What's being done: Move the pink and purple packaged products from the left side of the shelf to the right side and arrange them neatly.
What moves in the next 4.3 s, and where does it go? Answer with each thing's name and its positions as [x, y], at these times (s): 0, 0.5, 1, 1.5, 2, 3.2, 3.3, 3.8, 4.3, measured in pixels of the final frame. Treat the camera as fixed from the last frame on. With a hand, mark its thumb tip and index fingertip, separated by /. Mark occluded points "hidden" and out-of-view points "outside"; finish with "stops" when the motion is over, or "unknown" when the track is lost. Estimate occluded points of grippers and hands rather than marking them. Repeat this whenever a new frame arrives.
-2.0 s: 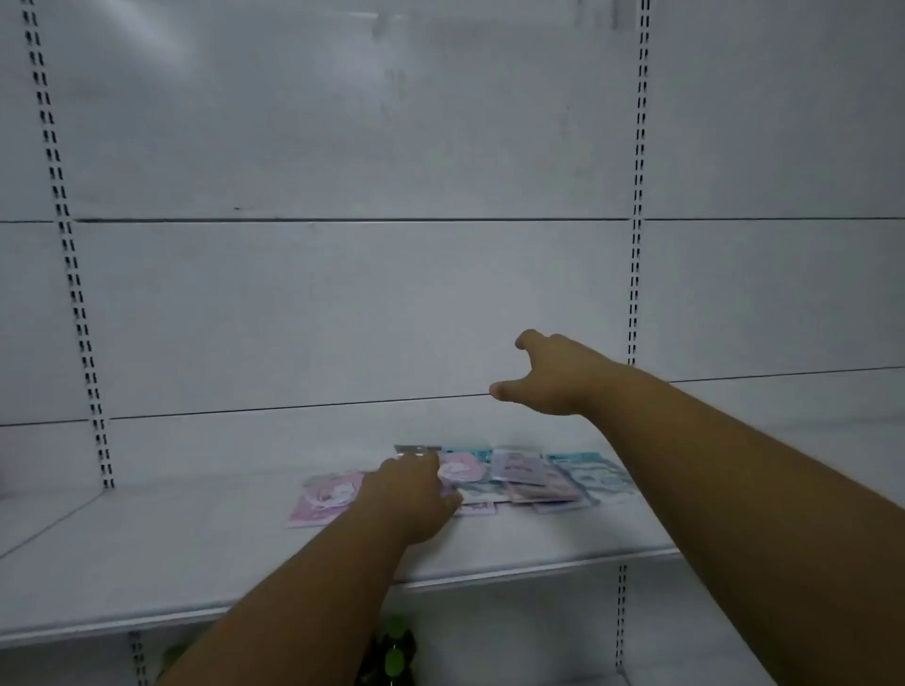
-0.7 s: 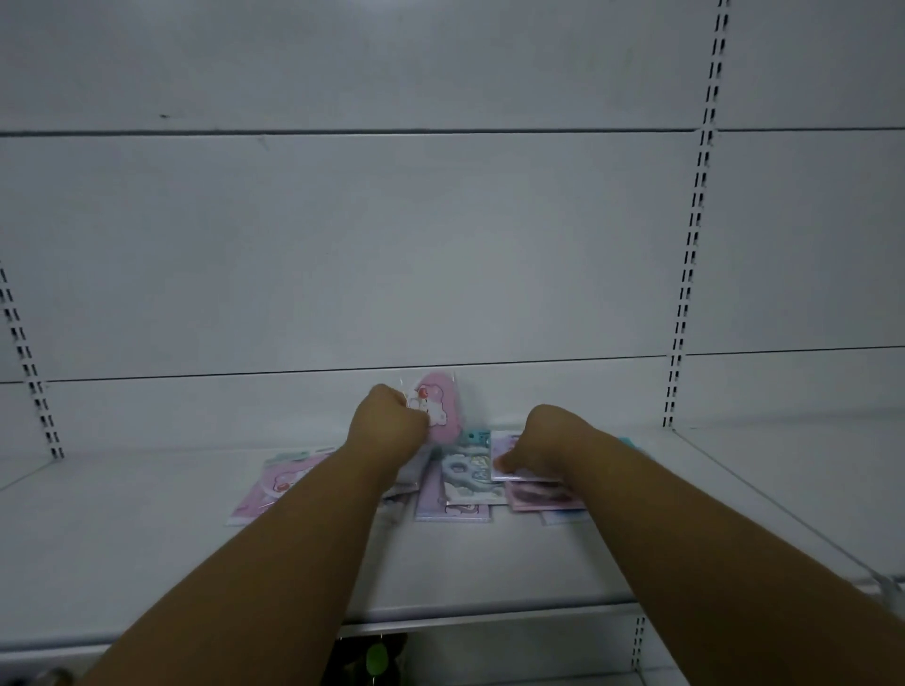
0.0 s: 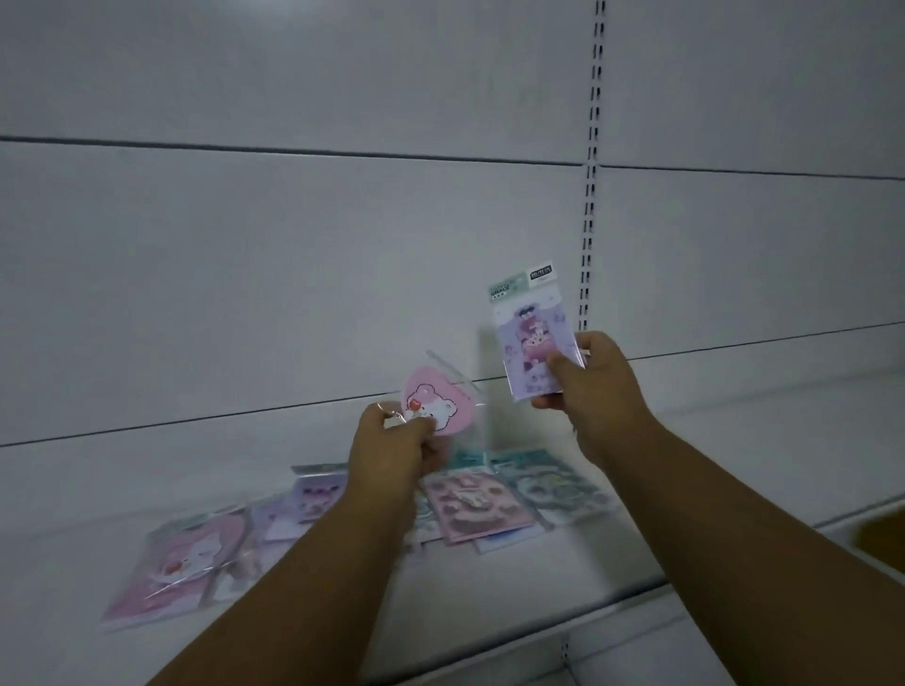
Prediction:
pink heart-shaped memo pack: [437, 402] [707, 409] [771, 403] [743, 419] [718, 434] [711, 440] stops
purple cartoon pack with green header: [536, 335] [833, 328] [886, 334] [800, 344] [789, 398] [777, 422] stops
pink heart-shaped memo pack: [195, 549] [195, 549] [195, 549] [195, 549] [195, 549] [195, 549] [195, 549] [195, 549] [212, 534]
purple cartoon pack with dark top: [321, 494] [321, 494] [321, 494] [321, 494] [321, 494] [321, 494] [321, 494] [321, 494] [298, 516]
left hand: [428, 423]/[417, 413] [681, 397]/[680, 406] [785, 420]/[744, 389] [766, 417]/[736, 406] [734, 430]/[706, 430] [639, 511]/[594, 495] [579, 543]/[531, 525] [301, 555]/[271, 541] [231, 528]/[159, 536]
right hand: [552, 351]/[553, 348] [864, 350]/[852, 346] outside/[904, 350] [825, 354]/[816, 353] [811, 398]/[813, 402] [671, 414]/[646, 365] [605, 430]/[585, 383] [356, 454]/[364, 416] [279, 490]/[309, 464]

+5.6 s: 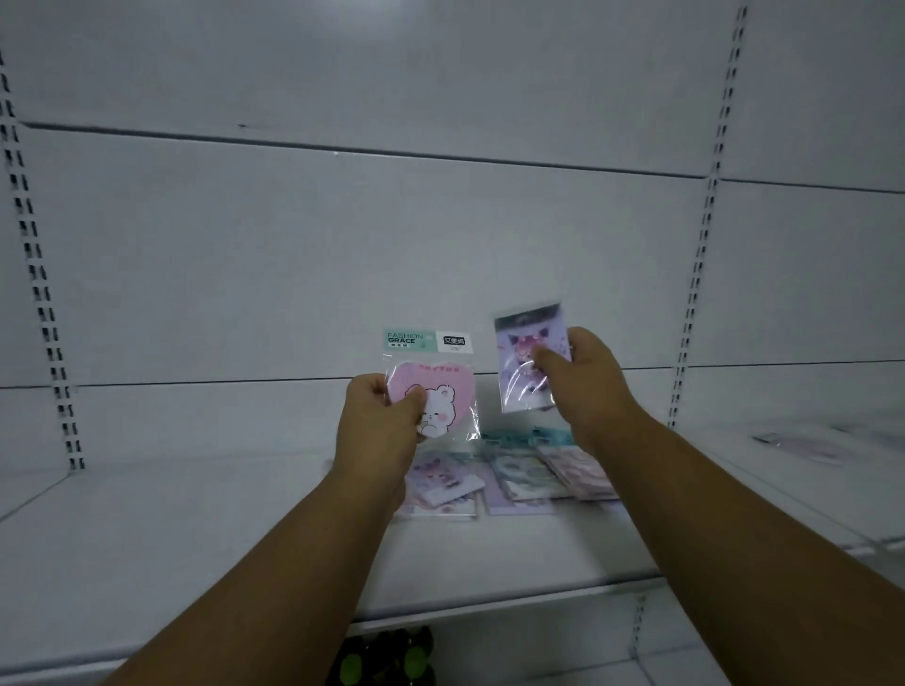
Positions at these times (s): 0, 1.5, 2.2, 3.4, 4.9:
pink heart-shaped memo pack: [431, 392] [816, 440] [783, 442] stops
purple cartoon pack with dark top: [532, 358] [889, 374] [901, 414] hidden hidden
pink rectangular cartoon pack: hidden hidden hidden [596, 496] [365, 485]
purple cartoon notepad pack: [444, 482] [444, 482] [444, 482] [444, 482] [421, 462]
left hand: [415, 388]/[403, 383] [811, 430]/[821, 423] [889, 415]/[869, 405] [730, 494]/[695, 476] [349, 492]/[333, 478]
right hand: [536, 345]/[537, 355] outside/[898, 377] outside [725, 401]/[705, 363] [429, 468]/[444, 462]

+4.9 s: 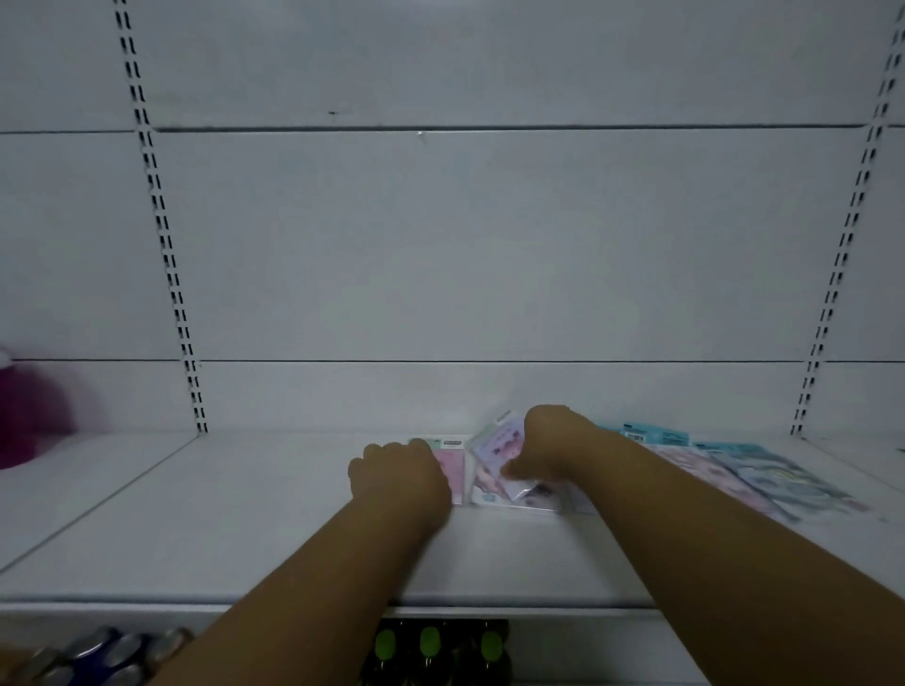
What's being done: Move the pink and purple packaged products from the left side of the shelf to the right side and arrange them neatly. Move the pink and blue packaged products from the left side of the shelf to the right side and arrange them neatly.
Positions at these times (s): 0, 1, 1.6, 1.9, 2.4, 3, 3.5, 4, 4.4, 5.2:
pink rectangular cartoon pack: [447, 470] [766, 419] outside outside outside outside hidden hidden hidden hidden
purple cartoon notepad pack: [503, 451] outside outside outside outside outside outside stops
pink unicorn pack with teal header: [506, 495] [506, 495] [506, 495] [506, 495] [506, 495] [506, 495] [506, 495] [506, 495] [506, 495] [515, 401]
pale blue mermaid pack with teal header: [637, 469] [637, 469] [637, 469] [637, 469] [637, 469] [637, 469] [637, 469] [637, 469] [637, 469] [583, 447]
left hand: [431, 474]/[415, 459] [738, 428]/[731, 404] outside outside outside outside outside [728, 494]/[693, 473] [554, 474]/[500, 459] [499, 399]/[489, 395]
right hand: [512, 457]/[526, 452] outside outside outside outside outside outside [795, 384]/[764, 339] [583, 370]/[575, 348] [571, 463]/[599, 457]

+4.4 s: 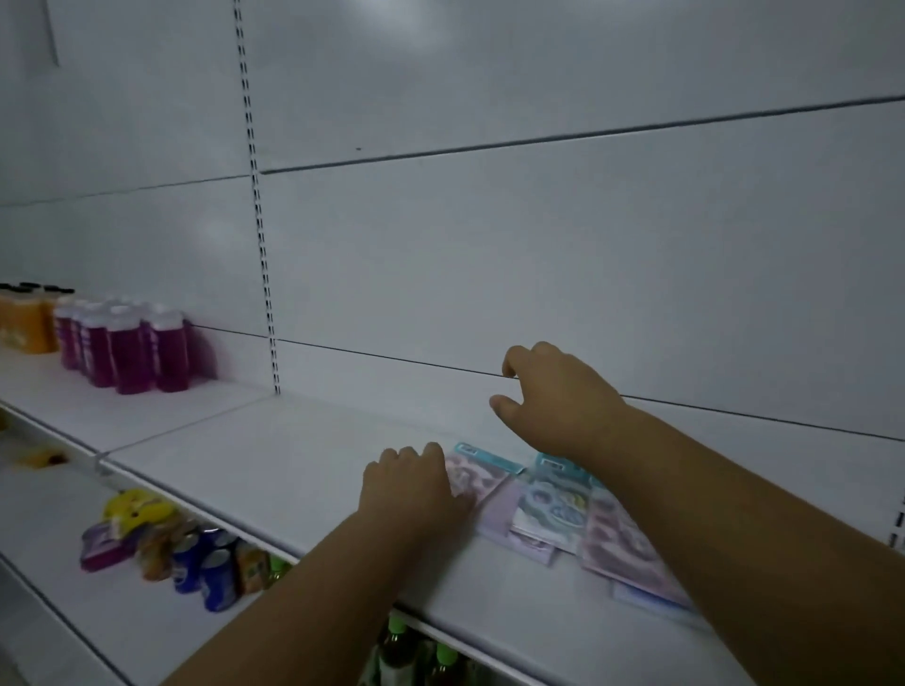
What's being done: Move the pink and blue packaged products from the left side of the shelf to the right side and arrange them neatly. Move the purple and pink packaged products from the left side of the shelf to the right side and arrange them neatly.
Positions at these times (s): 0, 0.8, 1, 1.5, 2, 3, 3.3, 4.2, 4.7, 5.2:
pink unicorn pack with teal header: [477, 475] [450, 410] [445, 406] [499, 414] outside hidden hidden hidden hidden hidden
pale blue mermaid pack with teal header: [554, 504] [513, 472] [516, 470] [599, 401] hidden hidden hidden hidden hidden hidden
left hand: [475, 490]/[437, 463] [431, 404]/[428, 400] [426, 400]/[423, 397] [475, 407]/[474, 404] outside unknown
right hand: [490, 388]/[506, 367] [493, 484]/[537, 489] [512, 497]/[539, 479] [650, 397]/[663, 356] unknown

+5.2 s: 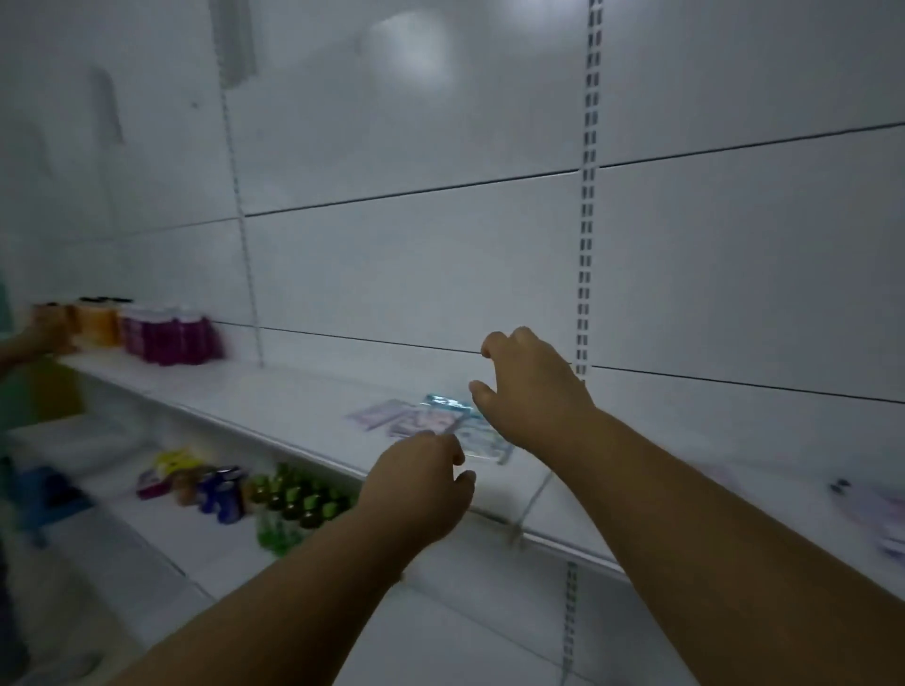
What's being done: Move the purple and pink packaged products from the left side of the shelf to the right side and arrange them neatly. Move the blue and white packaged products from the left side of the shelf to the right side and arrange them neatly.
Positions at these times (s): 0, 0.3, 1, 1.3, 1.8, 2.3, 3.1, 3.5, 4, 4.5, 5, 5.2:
purple bunny pack: [379, 413] [379, 413] [379, 413] [384, 407] [366, 356] [542, 385] outside outside outside stops
pink star pack with teal header: [428, 420] [428, 420] [428, 420] [416, 417] [434, 374] [648, 356] outside outside outside outside outside outside
left hand: [478, 464]/[466, 449] [355, 436]/[351, 428] [388, 416]/[376, 398] [379, 423]/[375, 392] [360, 357]/[359, 358] [529, 395]/[524, 386] [893, 463]/[896, 469] [871, 495]/[851, 486] outside outside [807, 435]/[779, 416] [556, 427]/[544, 414]
right hand: [469, 375]/[482, 348] [369, 374]/[383, 355] [402, 384]/[425, 375] [402, 412]/[436, 412] [430, 373]/[442, 373] [636, 362]/[649, 362] outside outside outside outside [837, 371]/[842, 330] [565, 372]/[578, 340]

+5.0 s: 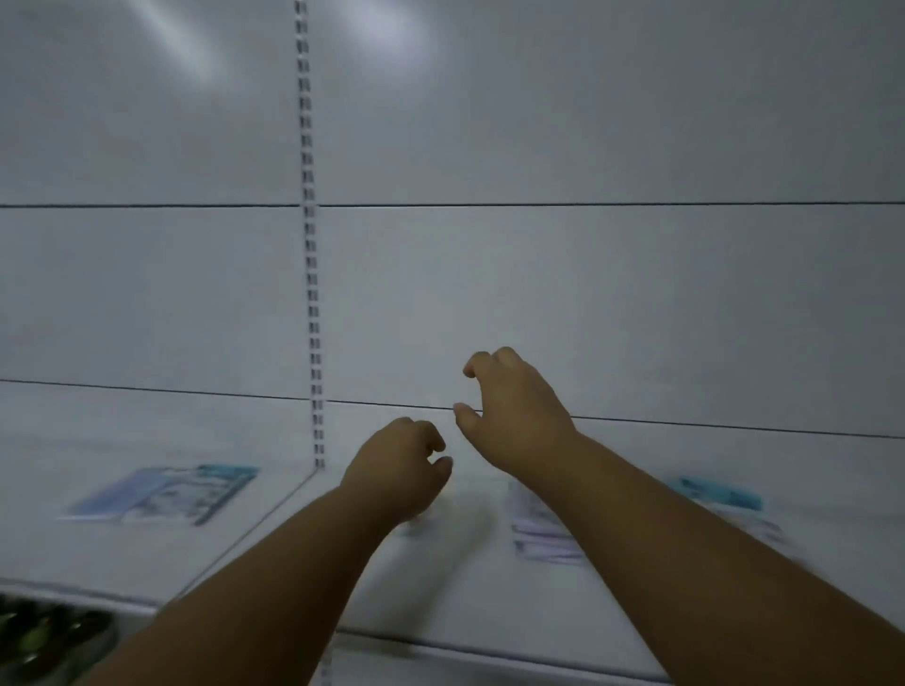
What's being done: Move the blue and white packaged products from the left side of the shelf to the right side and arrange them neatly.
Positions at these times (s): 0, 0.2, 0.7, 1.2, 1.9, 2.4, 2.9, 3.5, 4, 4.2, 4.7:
blue cartoon girl pack: [120, 494] [120, 494] [120, 494] [130, 493] [124, 413] [404, 434] [547, 458] [557, 509] [541, 504] stops
pale blue mermaid pack with teal header: [194, 494] [194, 494] [194, 494] [189, 493] [218, 387] [527, 420] [704, 436] [691, 457] [743, 509] [733, 520] [723, 526]
left hand: [453, 453]/[443, 438] [226, 477]/[225, 462] [105, 477]/[98, 475] [117, 500]/[115, 481] [118, 422]/[119, 415] [387, 450]/[391, 428] [529, 454]/[531, 452] [549, 483]/[527, 461] [706, 475]/[696, 481] [706, 485]/[681, 490] [712, 520]/[694, 516]
right hand: [455, 398]/[464, 363] [223, 416]/[250, 380] [141, 435]/[178, 416] [142, 496]/[192, 489] [208, 390]/[212, 381] [529, 432]/[540, 412] [731, 445]/[734, 424] [724, 459]/[708, 457] [780, 504]/[792, 513] [766, 514]/[794, 521] [748, 523]/[763, 526]

